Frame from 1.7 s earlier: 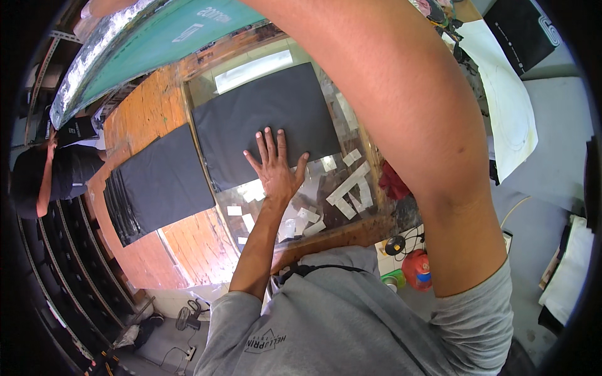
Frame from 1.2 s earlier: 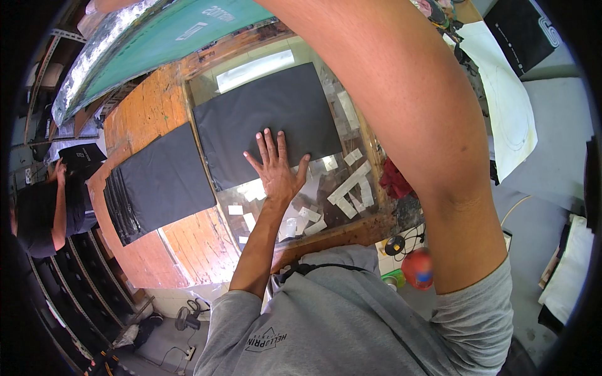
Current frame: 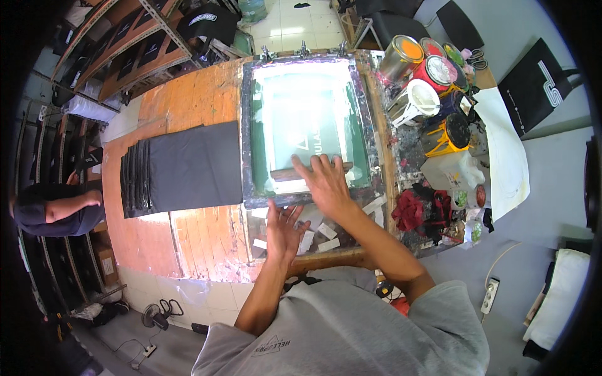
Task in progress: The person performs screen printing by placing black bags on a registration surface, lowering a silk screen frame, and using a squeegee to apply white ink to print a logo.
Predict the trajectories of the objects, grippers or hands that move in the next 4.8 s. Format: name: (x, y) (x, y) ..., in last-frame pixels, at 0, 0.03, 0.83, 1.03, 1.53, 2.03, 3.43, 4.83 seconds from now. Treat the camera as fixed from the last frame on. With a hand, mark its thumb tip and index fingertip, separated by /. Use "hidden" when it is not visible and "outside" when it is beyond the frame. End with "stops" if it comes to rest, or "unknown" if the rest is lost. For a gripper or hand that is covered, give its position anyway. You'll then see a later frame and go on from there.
green silk screen frame: (307, 130) (306, 130) (306, 132) (304, 132) (303, 129) (304, 110) (282, 38) (280, 42)
wooden squeegee: (309, 171) (308, 172) (303, 96) (305, 84) (301, 117) (294, 133) hidden hidden
black plastic bag: (185, 169) (185, 169) (185, 169) (185, 169) (185, 169) (185, 169) (204, 175) (300, 141)
left hand: (268, 199)/(283, 199) (273, 197)/(286, 200) (281, 200)/(284, 206) (281, 203)/(287, 207) (283, 201)/(284, 204) (259, 184)/(267, 169) (226, 183)/(223, 186) (347, 169)/(347, 151)
right hand: (310, 172)/(295, 153) (311, 172)/(296, 153) (306, 99)/(291, 84) (307, 90)/(294, 73) (313, 120)/(289, 106) (288, 142)/(292, 106) outside outside

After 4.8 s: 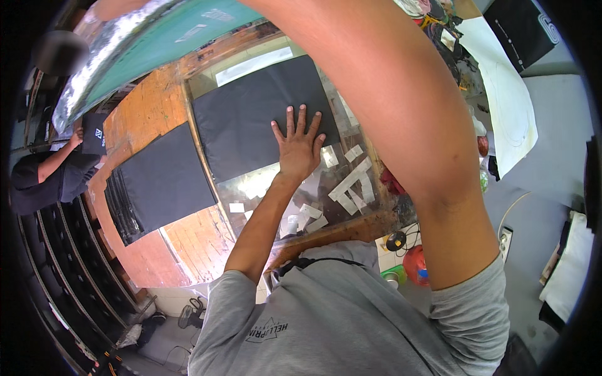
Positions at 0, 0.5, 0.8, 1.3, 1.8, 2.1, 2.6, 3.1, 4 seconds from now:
green silk screen frame: (155, 47) (159, 47) (159, 49) (155, 53) (255, 112) (262, 109) (266, 108) (263, 107) (218, 104)
wooden squeegee: hidden hidden hidden hidden (266, 160) (277, 156) (253, 84) (267, 27) (207, 138)
black plastic bag: (263, 118) (264, 120) (265, 121) (266, 123) hidden hidden hidden hidden (64, 133)
right hand: outside outside outside outside (271, 161)/(243, 144) (284, 156)/(259, 142) (259, 82)/(235, 75) (268, 33)/(242, 23) (200, 151)/(193, 105)

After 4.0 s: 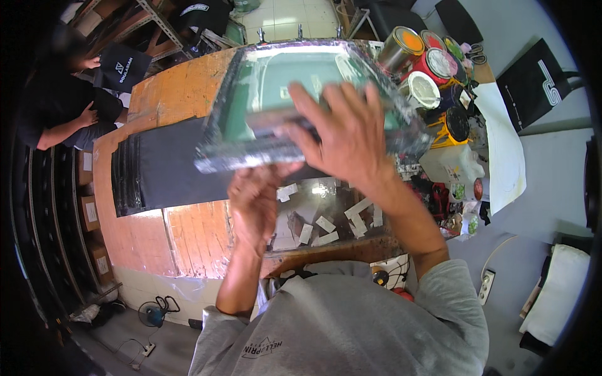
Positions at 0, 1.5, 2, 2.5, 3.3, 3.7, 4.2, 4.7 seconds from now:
green silk screen frame: (309, 97) (282, 28) (274, 30) (298, 30) (307, 86) (303, 122) stops
wooden squeegee: (296, 119) hidden hidden hidden (298, 70) (309, 161) (302, 114) (305, 125)
black plastic bag: (169, 167) (195, 168) (289, 134) (301, 137) (308, 153) hidden hidden hidden
left hand: (261, 171)/(268, 157) (218, 175)/(218, 178) (335, 158)/(331, 134) (329, 171)/(321, 147) (310, 176)/(295, 149) (280, 189)/(285, 196) (284, 194)/(284, 196) (283, 196)/(286, 199)
right hand: (283, 128)/(294, 88) outside outside outside (281, 69)/(290, 48) (312, 165)/(297, 145) (307, 114)/(289, 100) (310, 131)/(292, 108)

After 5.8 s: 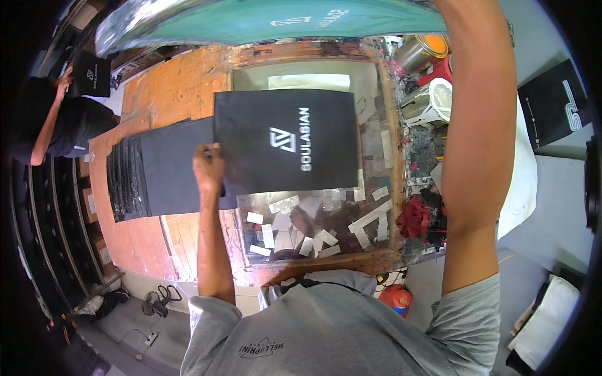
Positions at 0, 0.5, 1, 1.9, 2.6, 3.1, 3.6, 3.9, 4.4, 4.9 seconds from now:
green silk screen frame: (292, 21) (287, 24) (273, 34) (303, 31) (271, 34) (267, 34) (310, 126) (306, 122) (304, 125) (306, 131)
wooden squeegee: hidden hidden hidden hidden hidden hidden (316, 154) (308, 60) (308, 127) (312, 188)
black plastic bag: (285, 141) (73, 144) stops
black plastic bag: (167, 171) (202, 177) (198, 173) (307, 141) (305, 141) (305, 141) hidden hidden hidden hidden
left hand: (215, 145)/(214, 151) (211, 192)/(202, 191) (239, 189)/(232, 186) (335, 173)/(322, 146) (335, 178)/(326, 152) (338, 179)/(327, 152) (275, 226)/(286, 216) (286, 210)/(292, 210) (292, 214)/(293, 214) (285, 207)/(288, 201)
right hand: outside outside outside outside outside outside (328, 161)/(316, 138) (316, 66)/(304, 54) (317, 131)/(294, 115) (315, 186)/(294, 168)

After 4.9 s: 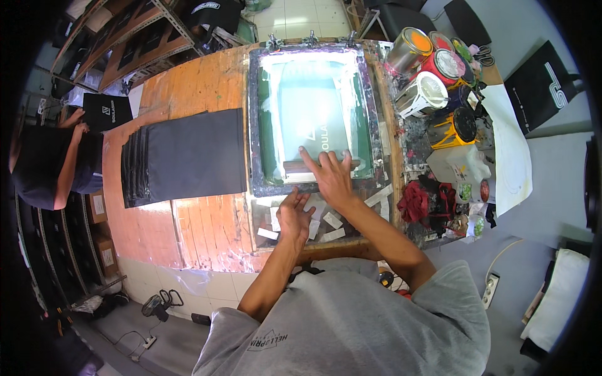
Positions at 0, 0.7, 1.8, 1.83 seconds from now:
green silk screen frame: (312, 118) (313, 116) (299, 27) (297, 27)
wooden squeegee: (318, 166) (312, 93) hidden hidden
left hand: (293, 188)/(295, 188) (295, 188)/(296, 190) (258, 132)/(252, 132) (253, 131)/(248, 132)
right hand: (321, 166)/(302, 147) (315, 97)/(298, 76) outside outside

